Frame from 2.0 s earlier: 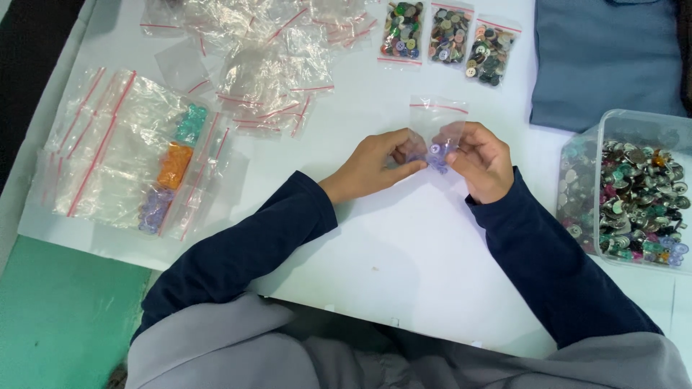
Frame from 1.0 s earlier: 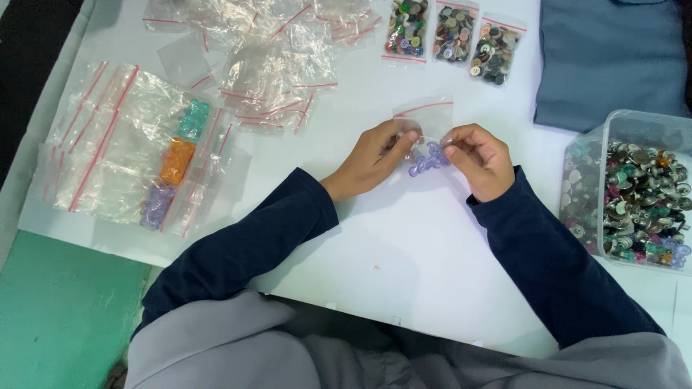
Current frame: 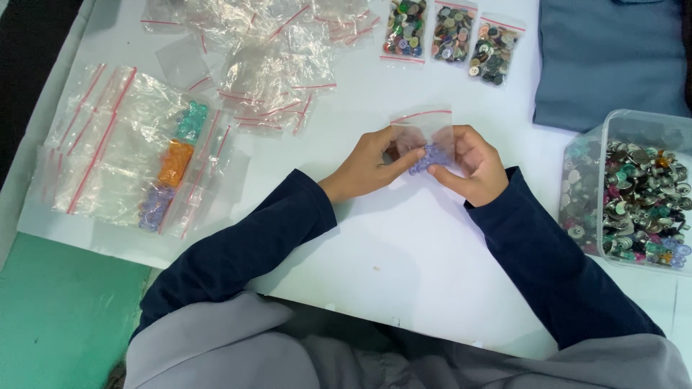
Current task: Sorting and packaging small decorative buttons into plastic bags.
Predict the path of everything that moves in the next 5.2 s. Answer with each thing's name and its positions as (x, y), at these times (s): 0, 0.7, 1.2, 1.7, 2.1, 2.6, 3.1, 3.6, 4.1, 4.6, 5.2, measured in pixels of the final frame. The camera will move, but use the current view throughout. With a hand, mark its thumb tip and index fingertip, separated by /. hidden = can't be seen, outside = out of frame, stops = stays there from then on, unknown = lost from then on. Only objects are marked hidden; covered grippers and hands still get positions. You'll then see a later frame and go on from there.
small clear zip bag of purple buttons: (425, 142) (426, 145) (426, 153) (430, 149) (434, 149) (437, 144) (434, 144) (442, 145) (439, 135) (450, 139) (455, 151)
left hand: (424, 155)/(416, 149) (423, 166)/(413, 164) (419, 174)/(415, 154) (421, 167)/(414, 149) (421, 164)/(408, 152) (425, 164)/(416, 151) (418, 167)/(414, 152) (419, 168)/(421, 147) (417, 161)/(416, 143) (424, 166)/(424, 143) (425, 170)/(426, 153)
right hand: (426, 170)/(435, 140) (429, 164)/(432, 156) (422, 170)/(426, 157) (432, 162)/(433, 151) (434, 157)/(435, 148) (441, 147)/(439, 149) (437, 156)/(433, 151) (423, 173)/(429, 147) (426, 169)/(433, 139) (441, 150)/(435, 147) (431, 158)/(430, 155)

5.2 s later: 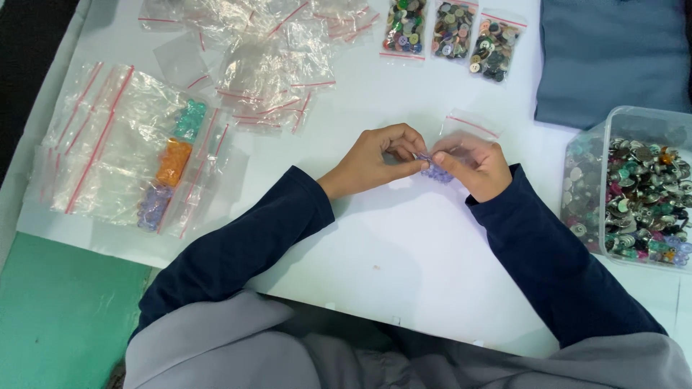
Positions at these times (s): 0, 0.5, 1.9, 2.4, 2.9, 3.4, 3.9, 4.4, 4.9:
small clear zip bag of purple buttons: (455, 148) (457, 149) (435, 138) (425, 159) (422, 170) (420, 171) (425, 180) (419, 168) (351, 160)
left hand: (425, 167)/(426, 151) (426, 166)/(425, 146) (421, 150)/(413, 155) (418, 162)/(408, 165) (416, 149)/(413, 151) (411, 137)/(410, 156) (421, 149)/(416, 167) (403, 128)/(411, 161) (345, 194)/(333, 171)
right hand: (431, 155)/(430, 152) (434, 157)/(434, 150) (437, 155)/(439, 144) (440, 147)/(432, 142) (446, 141)/(434, 161) (446, 138)/(434, 162) (442, 146)/(433, 168) (442, 139)/(442, 171) (374, 172)/(376, 168)

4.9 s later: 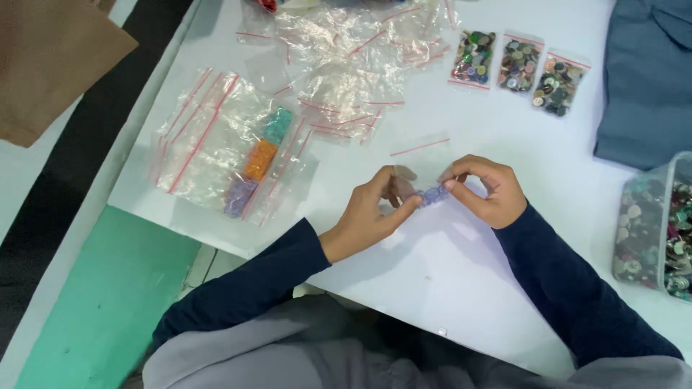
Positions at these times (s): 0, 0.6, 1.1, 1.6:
small clear zip bag of purple buttons: (425, 171) (238, 103) (257, 104) (257, 105)
left hand: (419, 200)/(408, 179) (238, 148)/(226, 134) (274, 147)/(253, 125) (275, 142)/(253, 133)
right hand: (444, 184)/(446, 181) (271, 88)/(263, 85) (281, 90)/(269, 72) (288, 113)/(278, 104)

